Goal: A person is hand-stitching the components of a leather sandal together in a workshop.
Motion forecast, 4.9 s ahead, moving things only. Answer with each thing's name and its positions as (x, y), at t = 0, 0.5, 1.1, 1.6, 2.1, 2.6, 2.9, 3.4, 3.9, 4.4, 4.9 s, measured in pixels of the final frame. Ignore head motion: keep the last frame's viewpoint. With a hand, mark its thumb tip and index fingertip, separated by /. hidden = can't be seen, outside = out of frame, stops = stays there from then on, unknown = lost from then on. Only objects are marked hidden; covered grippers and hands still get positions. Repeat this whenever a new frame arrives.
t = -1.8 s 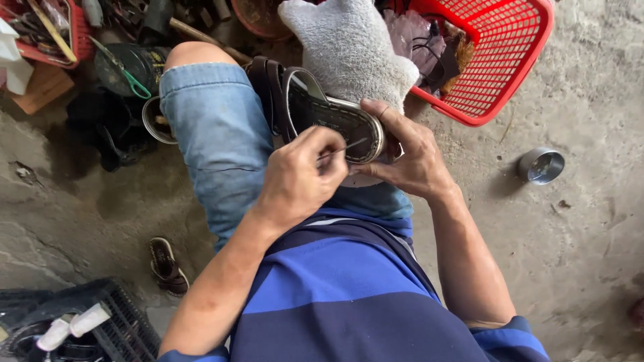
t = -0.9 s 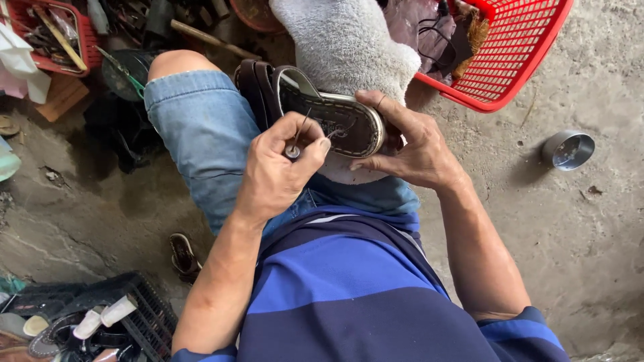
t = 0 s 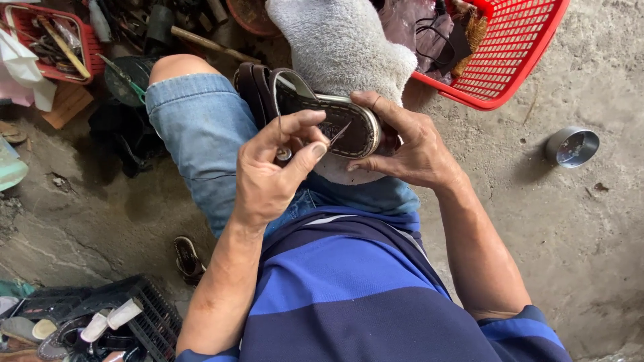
brown leather sandal: (307, 109) (305, 108) (302, 106) (307, 110) (303, 111) (311, 119) (316, 121) (310, 118) (305, 119) (309, 117) (308, 113)
stitching awl: (284, 151) (306, 160) (322, 155) (335, 151) (337, 141) (22, 263) (158, 227) (332, 181) (337, 189) (351, 186) (355, 185)
left hand: (325, 145)/(321, 112) (350, 150)/(349, 119) (341, 151)/(350, 124) (330, 128)/(326, 122) (336, 124)/(337, 121) (94, 241)/(80, 232) (73, 235)/(56, 220) (333, 167)/(342, 155) (341, 170)/(354, 150) (343, 174)/(356, 143) (347, 169)/(359, 141)
right hand: (345, 167)/(354, 90) (348, 166)/(357, 94) (350, 168)/(359, 98) (347, 168)/(357, 103) (349, 166)/(358, 94) (355, 171)/(361, 104) (358, 172)/(366, 103) (356, 167)/(368, 96) (428, 116)/(437, 129) (456, 156)/(444, 147) (362, 164)/(385, 150)

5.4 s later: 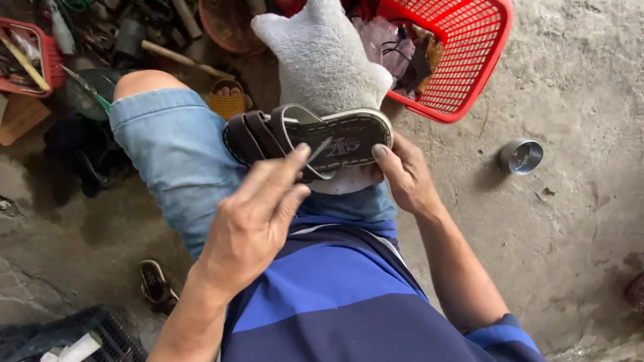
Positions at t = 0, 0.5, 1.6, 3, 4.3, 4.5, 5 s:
brown leather sandal: (308, 143) (291, 139) (277, 133) (276, 141) (253, 162) (246, 162) (253, 167)
stitching awl: (311, 159) (339, 142) (290, 144) (266, 150) (242, 166) (226, 175) (205, 199)
left hand: (306, 196)/(304, 150) (325, 174)/(335, 141) (255, 187)/(283, 143) (252, 168)/(263, 137) (248, 182)/(243, 169) (239, 182)/(217, 186) (240, 209)/(200, 206)
right hand: (376, 147)/(371, 161) (365, 136)/(359, 153) (305, 156)/(329, 161) (336, 165)/(318, 148) (286, 177)/(274, 153) (270, 175)/(258, 144) (320, 203)/(302, 207)

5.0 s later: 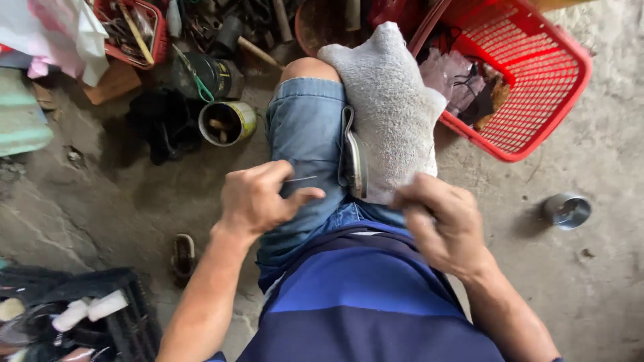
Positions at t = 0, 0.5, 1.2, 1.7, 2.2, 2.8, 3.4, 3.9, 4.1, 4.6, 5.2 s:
brown leather sandal: (352, 159) (352, 159) (383, 139) (389, 137) (392, 134) (395, 140) (403, 143) (406, 141) (401, 142) (415, 144) (410, 135)
stitching awl: (293, 180) (310, 179) (394, 143) (408, 128) (405, 136) (394, 132) (413, 129) (397, 138) (391, 113) (423, 122) (415, 147)
left hand: (324, 195)/(284, 186) (333, 183)/(324, 170) (395, 142)/(381, 150) (403, 125)/(400, 134) (403, 138)/(395, 138) (404, 131)/(409, 130) (403, 120)/(402, 125) (426, 136)/(422, 142) (423, 115)/(420, 121) (416, 123)/(399, 127) (426, 151)/(424, 152)
right hand: (408, 204)/(391, 204) (351, 205)/(357, 142) (395, 180)/(419, 120) (405, 170)/(433, 105) (407, 170)/(436, 106) (407, 168)/(437, 103) (411, 168)/(442, 103) (412, 168)/(442, 102) (413, 168)/(445, 99) (411, 170)/(443, 103) (412, 176)/(442, 108)

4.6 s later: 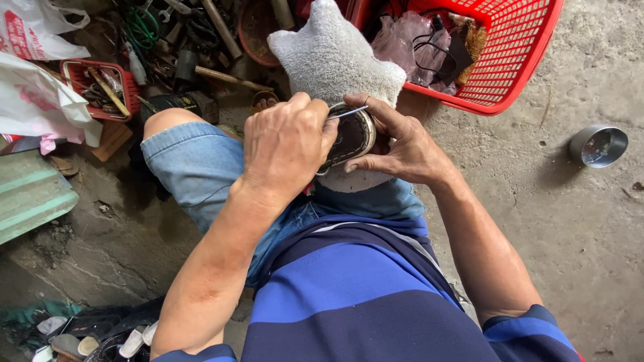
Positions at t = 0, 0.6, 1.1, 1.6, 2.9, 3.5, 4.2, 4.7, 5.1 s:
brown leather sandal: (334, 141) (325, 134) (312, 152) (300, 151) (309, 135) (317, 141) (318, 139) (310, 134) (316, 123)
stitching awl: (339, 116) (326, 147) (87, 284) (307, 190) (334, 173) (339, 132) (336, 128) (325, 125) (335, 115)
left hand: (331, 119)/(319, 127) (338, 147)/(337, 148) (111, 256)/(115, 254) (308, 175)/(319, 167) (334, 157)/(345, 137) (324, 163)/(333, 132) (315, 166)/(332, 131) (305, 157)/(324, 121) (317, 140)/(334, 112)
right hand: (347, 164)/(354, 91) (350, 170)/(353, 96) (335, 183)/(328, 128) (384, 125)/(388, 131) (363, 161)/(377, 161) (367, 127)/(376, 139) (352, 141)/(380, 146) (331, 141)/(359, 146) (335, 138)/(362, 139)

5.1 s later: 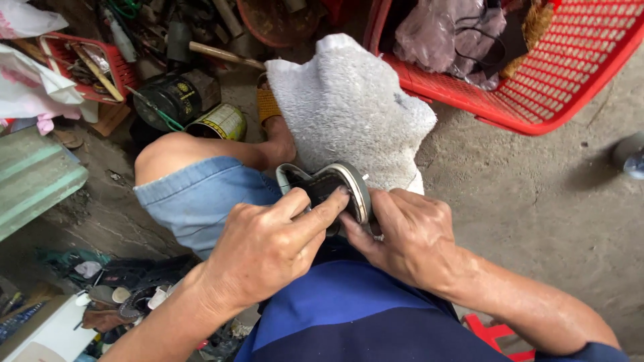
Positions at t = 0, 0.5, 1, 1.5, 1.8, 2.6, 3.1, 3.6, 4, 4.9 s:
brown leather sandal: (324, 191) (222, 259) outside outside (204, 344) (169, 286) (157, 288) (175, 282) (175, 282) (242, 217)
stitching awl: (347, 191) (238, 288) outside outside (177, 326) (129, 272) (146, 274) (158, 276) (159, 306) (188, 281)
left hand: (324, 219)/(346, 190) (228, 304)/(229, 293) outside outside (177, 337)/(176, 315) (130, 274)/(139, 260) (159, 266)/(150, 266) (163, 286)/(172, 284) (136, 311)/(190, 292) (195, 273)/(206, 274)
right hand: (346, 212)/(377, 217) (333, 197)/(308, 167) outside outside outside/(172, 353) (153, 241)/(140, 234) (135, 272)/(85, 259) (242, 283)/(240, 284) (181, 306)/(119, 267) (233, 219)/(215, 183)

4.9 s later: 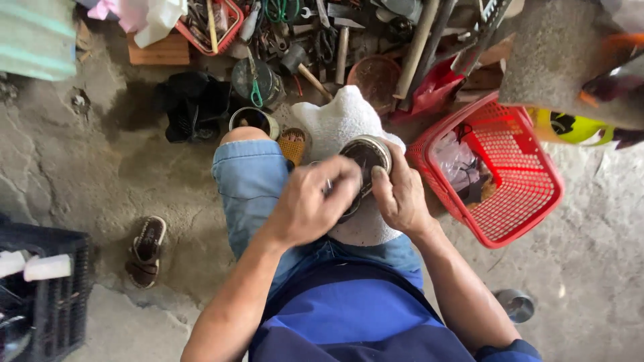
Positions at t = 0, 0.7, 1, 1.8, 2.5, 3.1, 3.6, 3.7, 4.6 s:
brown leather sandal: (354, 176) (354, 184) (348, 183) (325, 192) (325, 191) (348, 184) (351, 183) (351, 184) (339, 184)
stitching awl: (330, 187) (353, 173) (297, 230) (312, 194) (311, 201) (370, 218) (350, 182) (356, 182) (349, 175)
left hand: (357, 179)/(362, 186) (348, 161)/(349, 156) (322, 220)/(320, 231) (307, 190)/(310, 182) (312, 201)/(299, 175) (359, 194)/(374, 179) (335, 211)/(344, 184) (339, 211)/(350, 185) (327, 201)/(351, 179)
right hand: (376, 166)/(373, 135) (377, 173)/(372, 144) (380, 171)/(373, 144) (413, 149)/(419, 134) (397, 178)/(397, 202) (384, 199)/(394, 210) (395, 169)/(397, 185) (394, 170)/(394, 184) (356, 189)/(375, 189)

